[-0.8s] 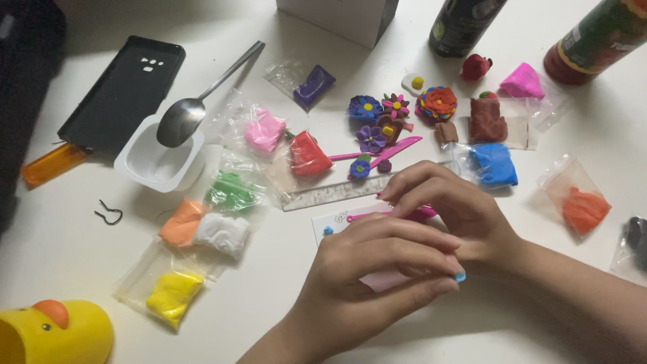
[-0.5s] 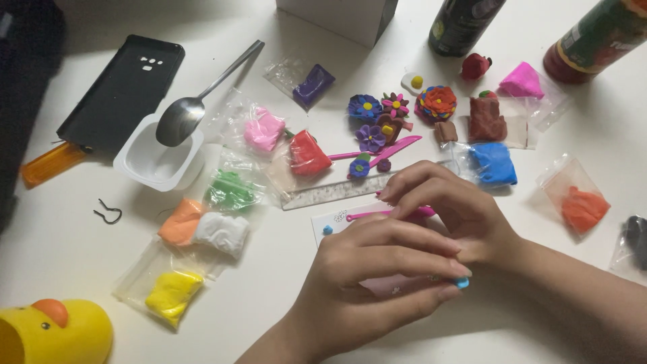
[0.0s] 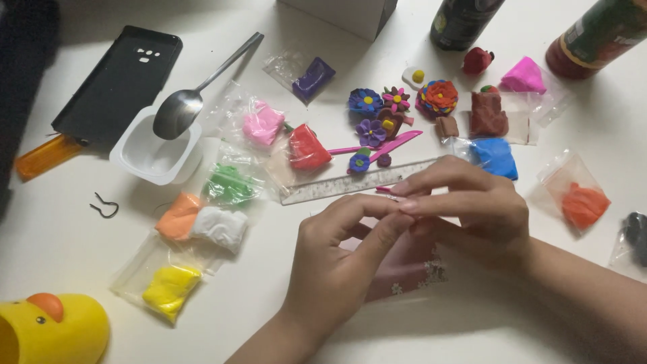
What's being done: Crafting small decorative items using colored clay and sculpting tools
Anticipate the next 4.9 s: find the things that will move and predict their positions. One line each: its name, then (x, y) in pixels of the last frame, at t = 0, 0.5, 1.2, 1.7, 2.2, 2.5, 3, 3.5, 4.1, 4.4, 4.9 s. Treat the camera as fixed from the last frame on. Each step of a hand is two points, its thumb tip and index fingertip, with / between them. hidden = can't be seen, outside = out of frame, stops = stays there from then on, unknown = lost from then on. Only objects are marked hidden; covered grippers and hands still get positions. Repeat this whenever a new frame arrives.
small light blue clay piece: hidden hidden hidden hidden hidden hidden (421, 206) (472, 261) (462, 254) (463, 250) (434, 226)
left hand: (402, 218)/(409, 212) (399, 218)/(423, 188) (337, 190)/(405, 188) (353, 189)/(406, 196) (356, 191)/(403, 199) (363, 193)/(411, 210) (371, 192)/(408, 202) (467, 292)/(471, 226) (448, 298)/(464, 240) (443, 303)/(465, 238) (430, 304)/(463, 240)
right hand: (417, 224)/(405, 207) (422, 189)/(404, 170) (415, 188)/(413, 188) (411, 194)/(404, 194) (408, 205)/(408, 204) (405, 209)/(406, 210) (422, 208)/(407, 195) (474, 264)/(461, 198) (458, 263)/(441, 216) (462, 259)/(441, 213) (459, 246)/(436, 210)

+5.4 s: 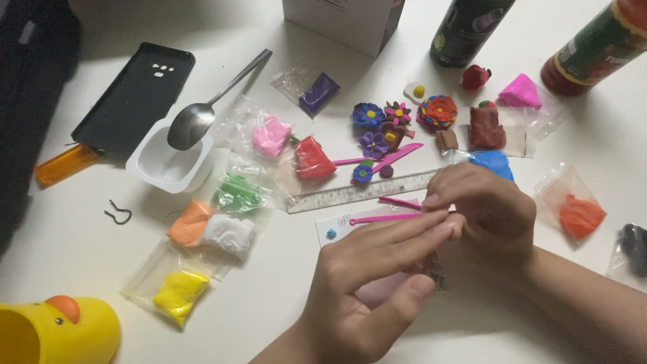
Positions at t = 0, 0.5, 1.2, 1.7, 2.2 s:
small light blue clay piece: (412, 214) (392, 197) (384, 195) (379, 193) (376, 200)
thin pink sculpting tool: (410, 205) (401, 204) (391, 202) (435, 188) (402, 211)
left hand: (427, 278)/(452, 227) (384, 217)/(390, 188) (379, 207)/(381, 198) (369, 197)/(377, 195) (367, 198)/(373, 195)
right hand: (449, 226)/(433, 203) (420, 205)/(414, 182) (398, 205)/(406, 201) (447, 195)/(446, 184) (406, 215)/(408, 203)

